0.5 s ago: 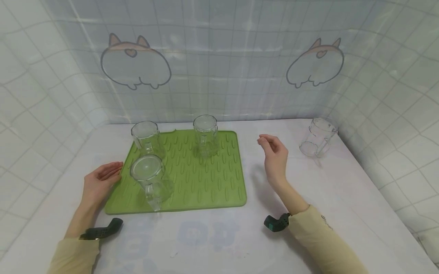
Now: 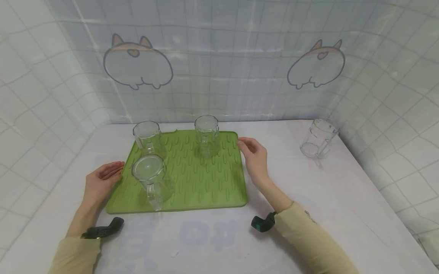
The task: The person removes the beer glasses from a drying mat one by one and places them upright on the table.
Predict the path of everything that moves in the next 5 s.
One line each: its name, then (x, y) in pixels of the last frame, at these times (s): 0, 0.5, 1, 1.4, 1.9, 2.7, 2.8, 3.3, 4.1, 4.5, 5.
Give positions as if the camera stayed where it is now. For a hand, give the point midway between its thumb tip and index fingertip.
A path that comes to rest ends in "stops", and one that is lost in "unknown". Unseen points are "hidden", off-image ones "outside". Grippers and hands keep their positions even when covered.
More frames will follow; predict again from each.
right hand: (232, 141) (215, 145) (202, 149) (197, 149) (196, 144) (197, 143) (196, 143) (196, 144) (197, 143) (198, 144) (201, 145)

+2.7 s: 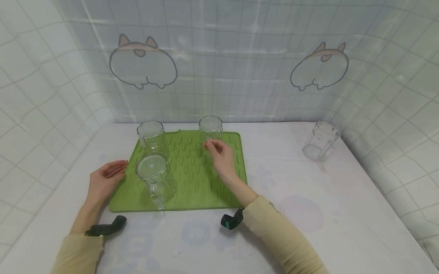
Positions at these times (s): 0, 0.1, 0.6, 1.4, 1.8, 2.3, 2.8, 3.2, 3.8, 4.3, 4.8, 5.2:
clear glass beer mug: (211, 135) (211, 135) (211, 135) (211, 135) (212, 136) (215, 137) (219, 140) (221, 141) (226, 144) (228, 146) stops
right hand: (200, 143) (200, 143) (200, 143) (200, 143) (202, 144) (204, 145) (208, 148) (210, 152) (214, 158) (215, 162) stops

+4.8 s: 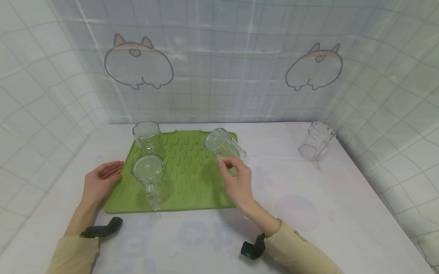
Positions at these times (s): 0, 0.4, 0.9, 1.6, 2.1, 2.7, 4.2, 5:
clear glass beer mug: (225, 148) (225, 149) (225, 150) (224, 150) (224, 151) (224, 150) (213, 159) (208, 164)
left hand: (111, 168) (111, 168) (110, 163) (114, 144) (130, 141) (151, 145) (184, 159) (182, 160)
right hand: (212, 164) (211, 165) (211, 166) (211, 166) (211, 167) (210, 167) (196, 181) (189, 190)

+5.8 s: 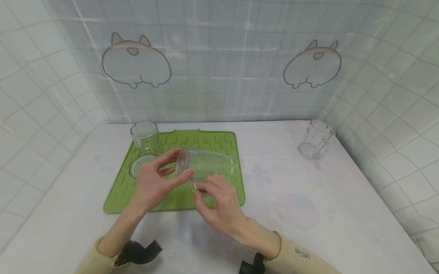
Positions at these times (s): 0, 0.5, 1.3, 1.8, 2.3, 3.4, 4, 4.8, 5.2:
clear glass beer mug: (205, 165) (204, 164) (198, 158) (193, 154) (191, 151) (197, 149) (200, 147) (209, 153) (209, 154)
left hand: (179, 161) (177, 161) (169, 155) (162, 153) (157, 151) (163, 153) (170, 157) (190, 170) (193, 174)
right hand: (188, 193) (190, 191) (202, 177) (208, 171) (210, 168) (214, 169) (220, 164) (229, 159) (223, 163)

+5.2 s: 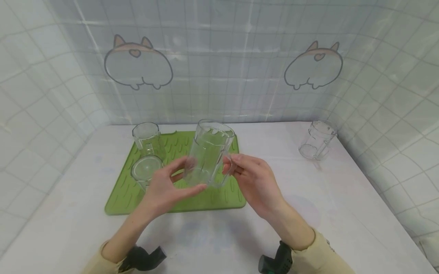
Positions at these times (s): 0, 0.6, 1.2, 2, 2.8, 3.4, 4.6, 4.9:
clear glass beer mug: (209, 154) (211, 153) (215, 149) (219, 148) (215, 151) stops
left hand: (194, 175) (193, 172) (180, 164) (115, 134) (92, 144) (105, 157) (113, 163) (113, 164)
right hand: (223, 163) (221, 165) (222, 163) (224, 165) (219, 166) stops

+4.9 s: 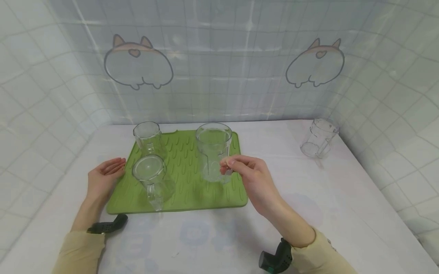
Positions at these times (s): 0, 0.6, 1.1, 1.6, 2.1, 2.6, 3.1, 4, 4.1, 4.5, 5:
clear glass beer mug: (214, 152) (223, 150) (240, 146) (252, 144) (261, 142) (271, 140) (280, 139) (292, 138) stops
right hand: (217, 165) (227, 162) (243, 157) (255, 155) (263, 153) (273, 147) (281, 145) (292, 144) stops

